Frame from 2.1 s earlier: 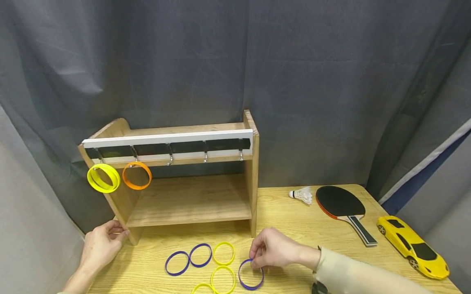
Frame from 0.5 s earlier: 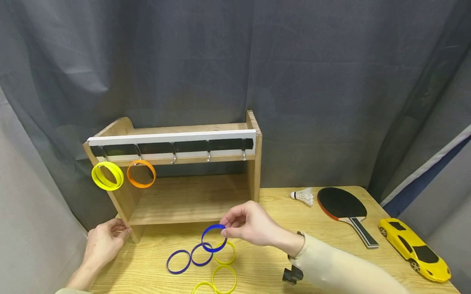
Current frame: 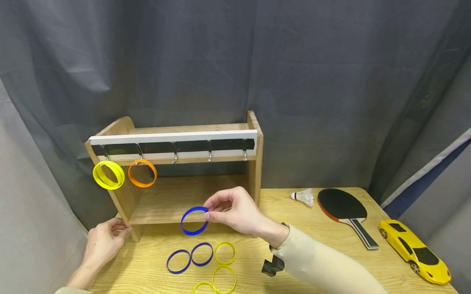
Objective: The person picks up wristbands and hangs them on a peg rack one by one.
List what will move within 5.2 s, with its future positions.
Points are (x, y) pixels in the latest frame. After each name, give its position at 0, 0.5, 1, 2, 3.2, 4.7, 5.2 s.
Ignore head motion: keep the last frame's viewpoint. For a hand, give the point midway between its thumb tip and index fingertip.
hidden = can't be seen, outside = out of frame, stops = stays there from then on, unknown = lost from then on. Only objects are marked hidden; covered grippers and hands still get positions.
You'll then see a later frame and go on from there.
blue wristband: (195, 220) (171, 202) (144, 179) (140, 174) stops
right hand: (213, 213) (193, 195) (168, 179) (160, 177) (213, 236) unknown

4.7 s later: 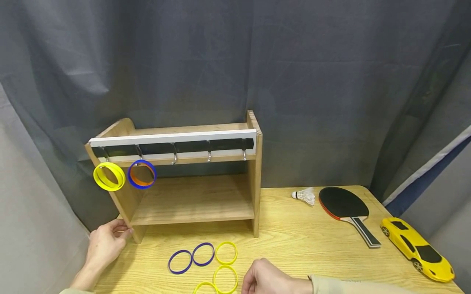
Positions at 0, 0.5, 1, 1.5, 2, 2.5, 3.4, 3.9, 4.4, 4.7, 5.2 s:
blue wristband: hidden hidden hidden hidden (236, 292) (231, 282) (213, 240) (200, 216) (186, 192) (177, 179) (177, 169)

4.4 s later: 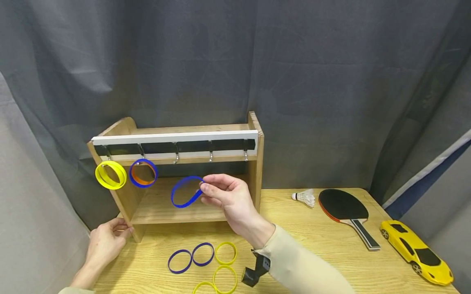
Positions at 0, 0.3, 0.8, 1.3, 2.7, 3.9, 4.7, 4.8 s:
blue wristband: (187, 192) (178, 178) (178, 168) (178, 172) stops
right hand: (211, 184) (204, 175) (200, 172) (198, 177) (232, 249) (243, 269) stops

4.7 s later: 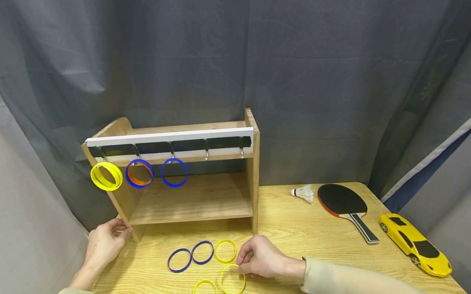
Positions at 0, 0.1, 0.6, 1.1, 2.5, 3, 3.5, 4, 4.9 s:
yellow wristband: (233, 279) (233, 280) (231, 276) (226, 266) (213, 235) (208, 214) (200, 198) (185, 179) (176, 171)
right hand: (245, 266) (246, 266) (244, 261) (241, 252) (230, 223) (226, 205) (219, 192) (205, 179) (193, 173)

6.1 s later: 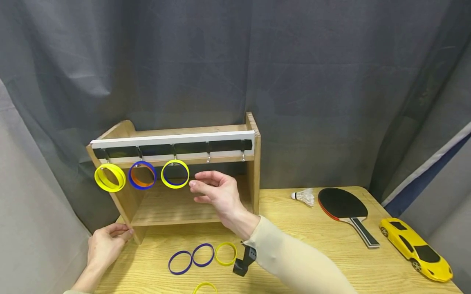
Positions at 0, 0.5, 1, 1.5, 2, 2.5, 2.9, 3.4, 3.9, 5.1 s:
yellow wristband: (226, 254) (226, 254) (226, 254) (226, 260) (232, 269) (239, 271) (235, 267) (232, 258) (228, 245) (219, 194)
right hand: (201, 181) (226, 234) (238, 251) (241, 254) (243, 255) (244, 254) (244, 250) (243, 243) (241, 231) (239, 190)

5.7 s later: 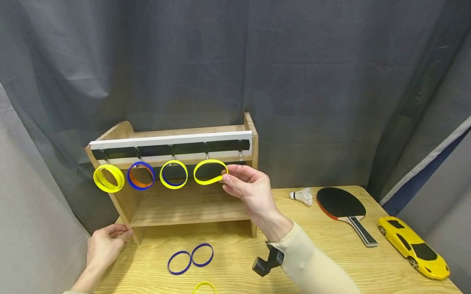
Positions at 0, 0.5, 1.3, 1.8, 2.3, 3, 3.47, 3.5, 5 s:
yellow wristband: (205, 289) (205, 289) (205, 289) (205, 289) (205, 289) (202, 292) (205, 293) (205, 293) (218, 267)
right hand: (233, 173) (228, 171) (226, 176) (229, 181) (222, 266) (216, 288) (218, 287) (218, 288) (233, 254)

